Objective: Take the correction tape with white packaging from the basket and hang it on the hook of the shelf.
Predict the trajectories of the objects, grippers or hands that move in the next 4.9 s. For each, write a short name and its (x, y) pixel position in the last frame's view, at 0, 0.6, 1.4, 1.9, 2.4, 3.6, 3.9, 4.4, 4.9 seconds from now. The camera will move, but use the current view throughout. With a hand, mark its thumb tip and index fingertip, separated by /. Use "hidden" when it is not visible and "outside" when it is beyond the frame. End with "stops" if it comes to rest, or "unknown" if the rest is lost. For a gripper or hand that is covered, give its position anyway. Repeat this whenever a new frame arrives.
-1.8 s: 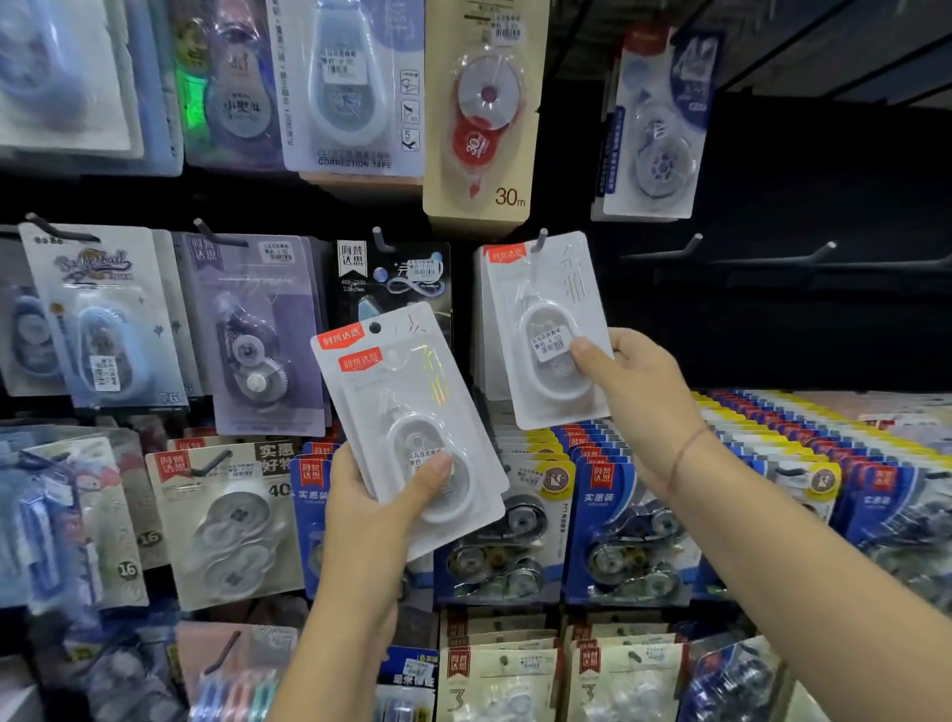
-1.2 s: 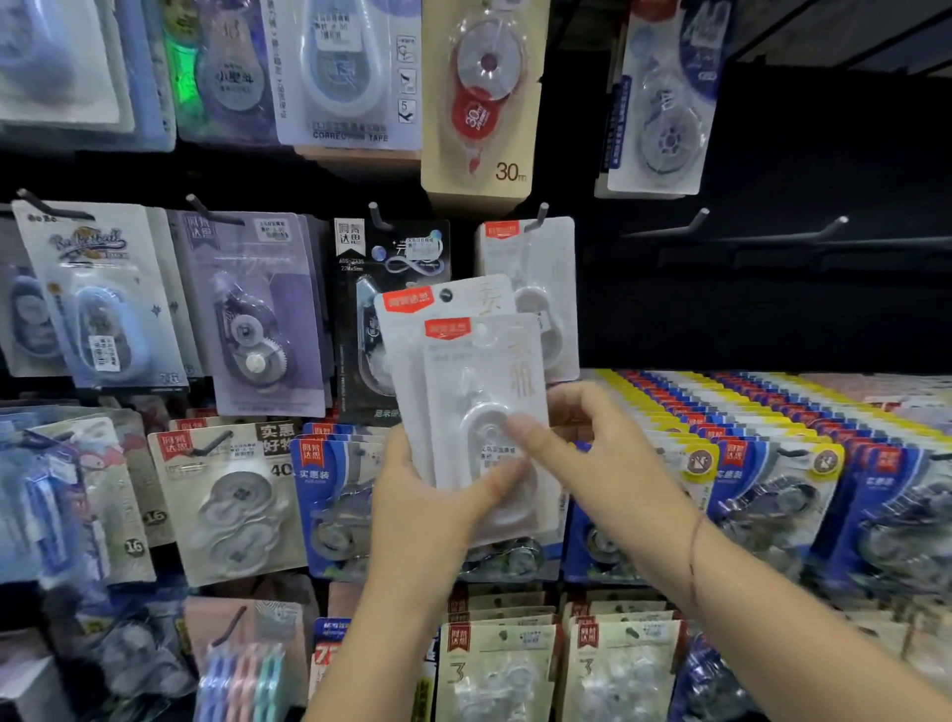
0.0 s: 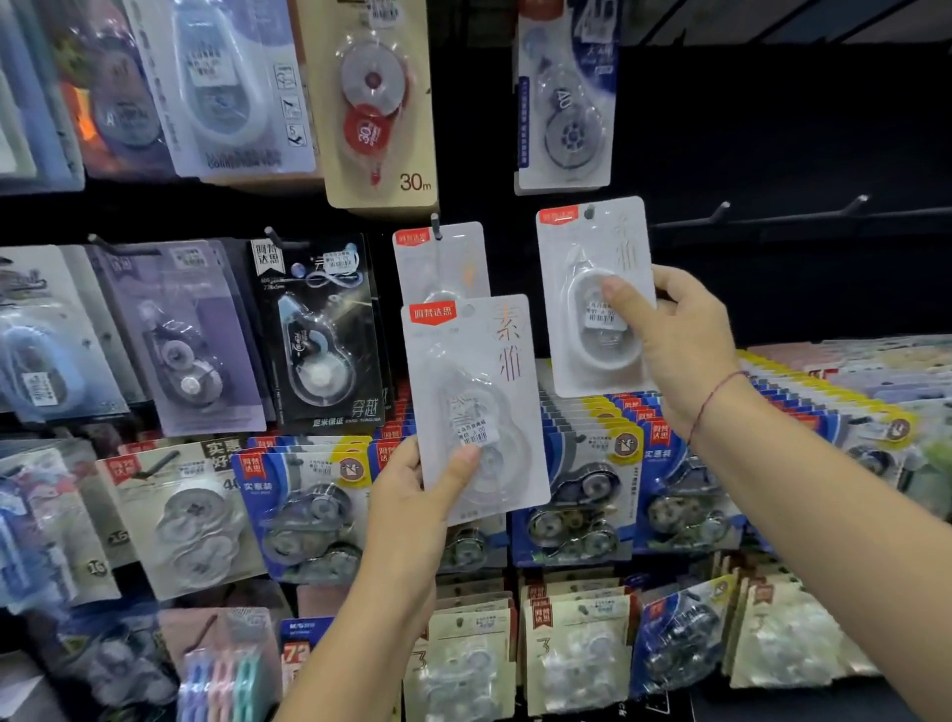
white correction tape pack: (598, 298) (541, 287) (530, 278) stops
large white correction tape pack: (476, 405) (435, 339) (468, 354) (684, 347) (728, 309) (599, 283) stops
left hand: (475, 443)/(469, 420) (437, 381)/(438, 356) (471, 404)/(466, 373) (625, 419)/(630, 415) (639, 440)/(613, 408) (620, 432)/(603, 422) (613, 509)/(582, 454) outside outside
right hand: (605, 274)/(618, 269) (547, 283)/(554, 283) (567, 298)/(566, 307) (716, 368)/(707, 346) (762, 313)/(755, 297) (607, 297)/(611, 312) (654, 290)/(671, 276) outside outside

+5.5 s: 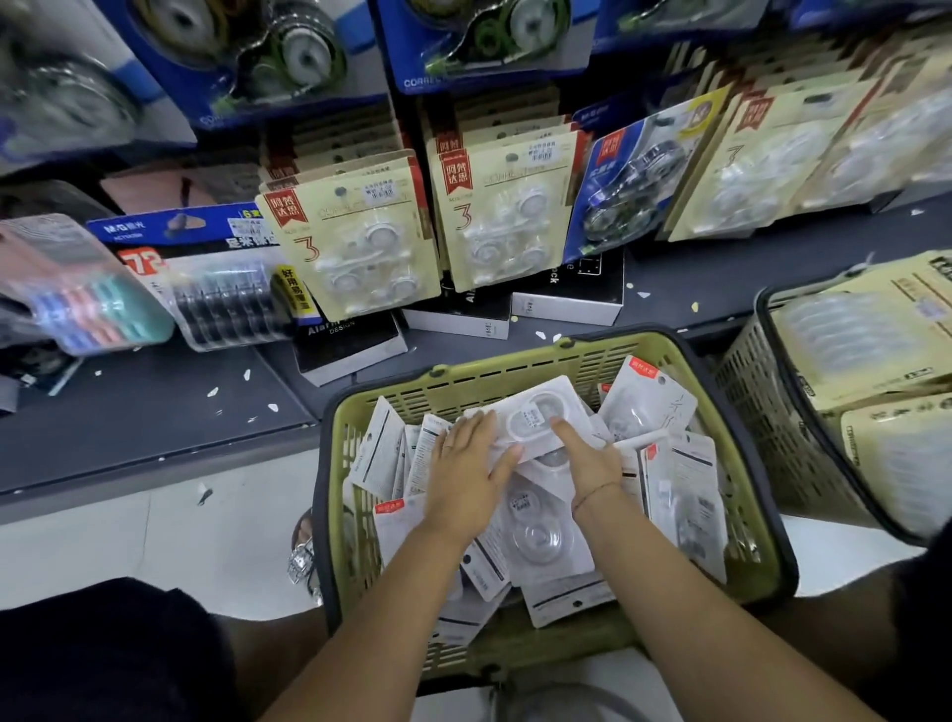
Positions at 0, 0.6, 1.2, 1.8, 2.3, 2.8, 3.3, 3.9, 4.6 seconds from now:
white correction tape pack: (535, 417) (522, 417) (550, 341) (685, 137) hidden hidden hidden outside hidden
white correction tape pack: hidden (544, 499) (541, 453) (602, 352) outside outside outside outside outside
left hand: (514, 442)/(490, 405) (513, 410)/(507, 399) (553, 303)/(532, 285) (597, 208)/(569, 178) unknown
right hand: (544, 405)/(561, 420) (552, 453)/(559, 419) (563, 361)/(610, 311) (680, 170)/(688, 151) unknown

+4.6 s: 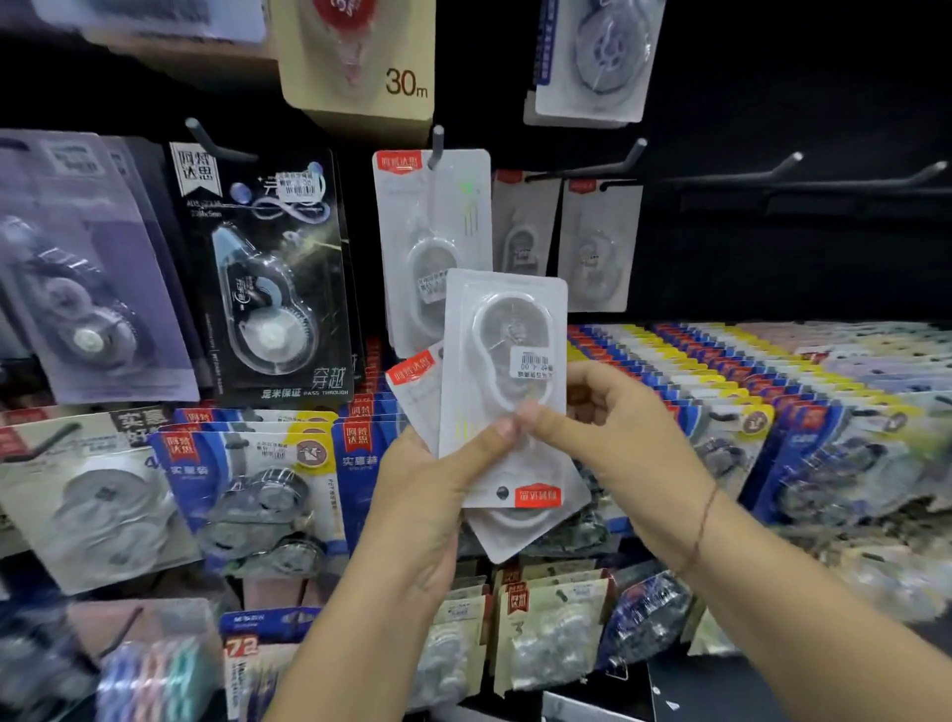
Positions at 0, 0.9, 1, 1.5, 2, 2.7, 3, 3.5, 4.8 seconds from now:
white correction tape pack: (503, 389) (545, 450) (551, 456) (519, 394) (617, 269) (549, 243) (531, 237) (525, 225) hidden
white correction tape pack: (498, 521) (476, 506) (505, 534) (485, 459) (471, 429) (413, 406) (421, 402) (456, 407) (536, 238)
left hand: (519, 430)/(498, 385) (456, 401)/(483, 396) (505, 436)/(504, 404) (486, 406)/(464, 365) (427, 382)/(449, 360) (373, 367)/(397, 344) (380, 367)/(407, 344) (433, 368)/(454, 343) (451, 414)/(468, 413)
right hand: (510, 408)/(521, 387) (572, 432)/(536, 401) (562, 430)/(532, 386) (551, 402)/(538, 396) (661, 237)/(640, 253) (573, 234)/(569, 246) (543, 223)/(560, 237) (495, 428)/(502, 361) (539, 248)/(547, 255)

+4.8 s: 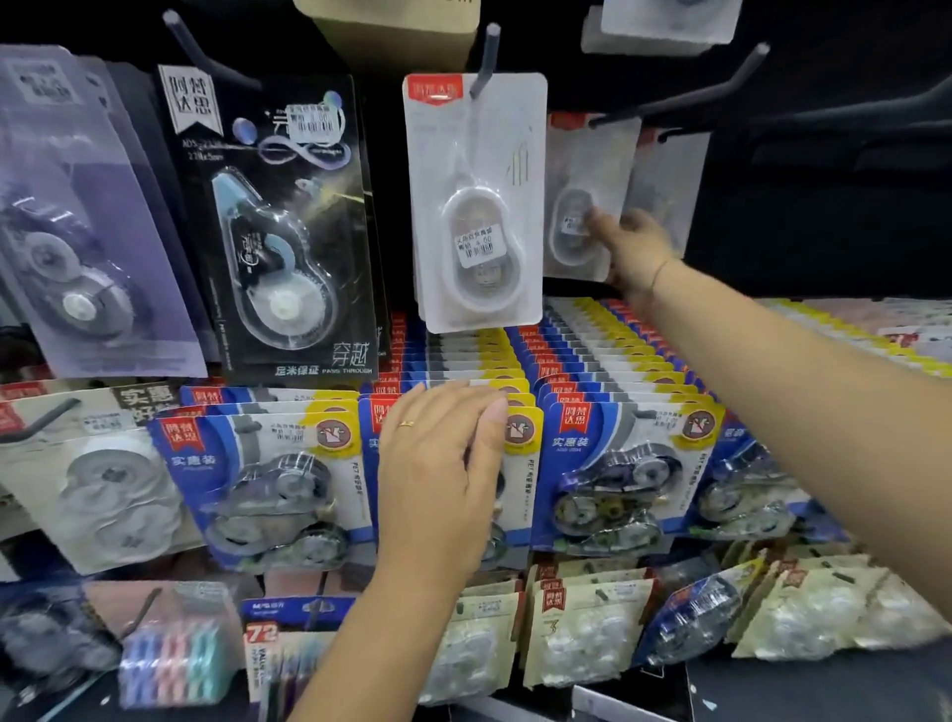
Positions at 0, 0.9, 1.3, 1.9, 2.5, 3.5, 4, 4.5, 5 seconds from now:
white correction tape pack: hidden hidden hidden hidden outside outside outside (723, 538) (813, 221)
large white correction tape pack: hidden hidden hidden hidden hidden outside outside (637, 645) (587, 543)
large white correction tape pack: hidden hidden hidden hidden hidden (574, 685) (553, 612) (493, 545) (409, 451)
left hand: (491, 401)/(508, 398) outside outside outside outside outside/(558, 686) (630, 650)/(576, 603) (686, 620)/(634, 529) (552, 559)/(514, 446)
right hand: (588, 208)/(594, 218) outside outside outside outside outside/(727, 672) outside/(677, 688) (754, 508)/(684, 499) (914, 212)/(816, 223)

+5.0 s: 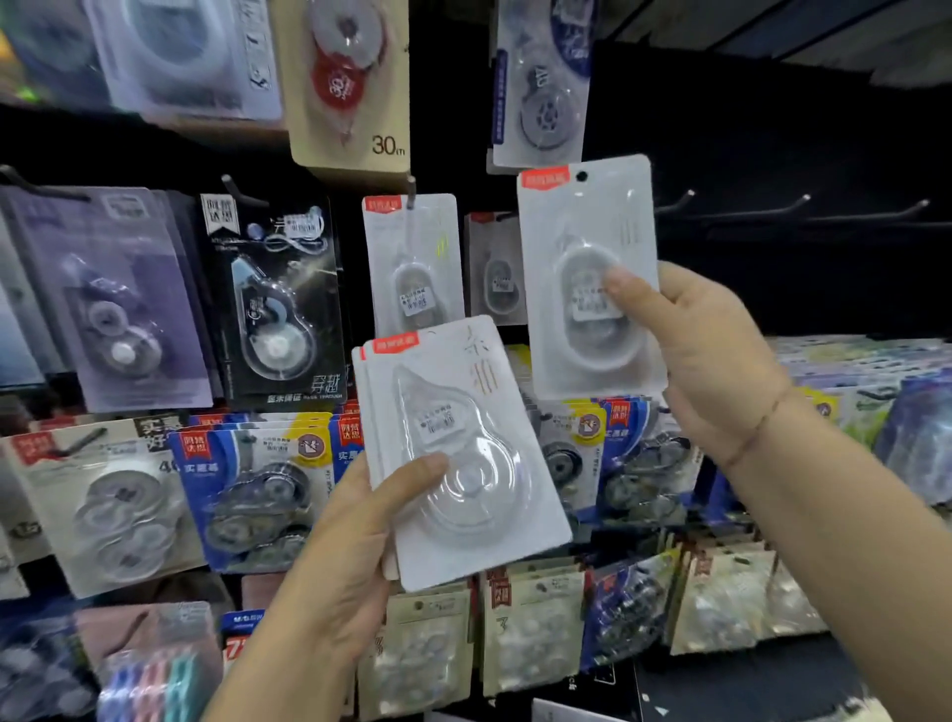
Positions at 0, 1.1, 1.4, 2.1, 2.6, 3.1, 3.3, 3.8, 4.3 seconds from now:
white correction tape pack: (591, 277) (516, 270) (510, 270) (545, 233) stops
large white correction tape pack: (464, 451) (402, 390) (407, 385) (723, 271) (704, 290) (587, 275) (569, 273) (608, 205) (608, 205)
large white correction tape pack: (366, 424) (321, 379) (326, 383) (556, 381) (542, 380) (536, 347) (533, 339) (589, 317) (700, 286)
left hand: (453, 477)/(440, 428) (414, 428)/(390, 384) (420, 426)/(398, 384) (547, 374)/(540, 360) (533, 368)/(532, 362) (526, 337)/(527, 332) (522, 331)/(525, 319) (582, 315)/(584, 308) (603, 400)/(571, 393)
right hand: (606, 270)/(585, 278) (515, 264)/(533, 288) (516, 272)/(563, 283) (743, 326)/(737, 312) (716, 317)/(717, 307) (598, 296)/(603, 302) (579, 293)/(588, 301) (617, 325)/(606, 307) (736, 291)/(734, 264)

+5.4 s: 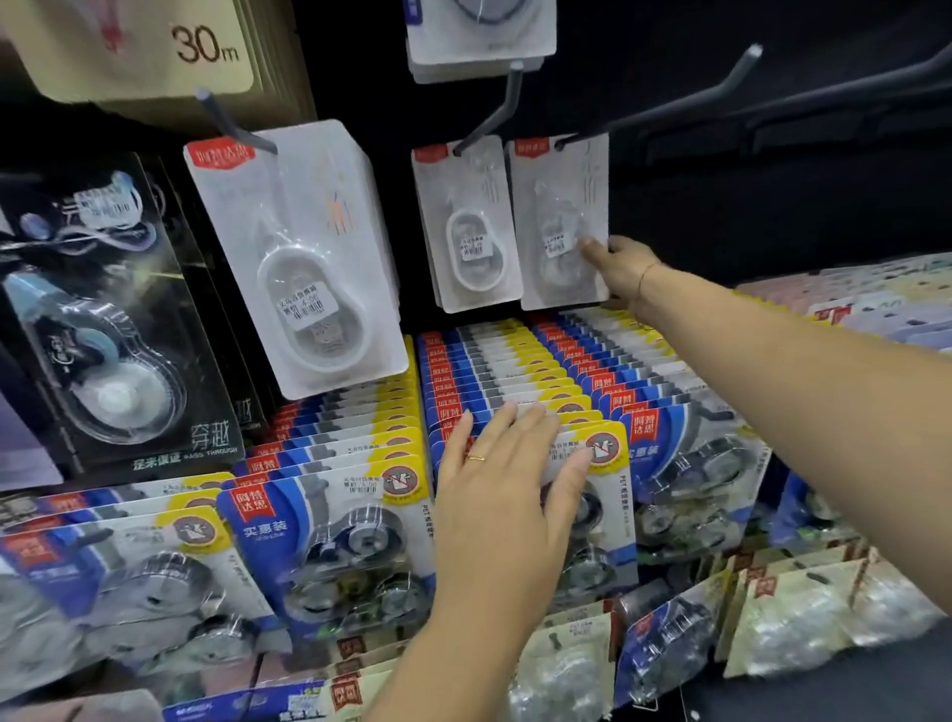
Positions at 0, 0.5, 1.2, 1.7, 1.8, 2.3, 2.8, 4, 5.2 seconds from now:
white correction tape pack: hidden hidden hidden hidden hidden outside outside outside (529, 256)
bunch of white correction tape packs: hidden hidden outside outside outside outside outside outside (209, 538)
left hand: (581, 440)/(556, 416) outside outside outside outside outside outside outside (185, 575)/(227, 479)
right hand: (577, 234)/(581, 250) (787, 606)/(767, 580) outside outside outside outside outside outside (638, 293)/(594, 308)

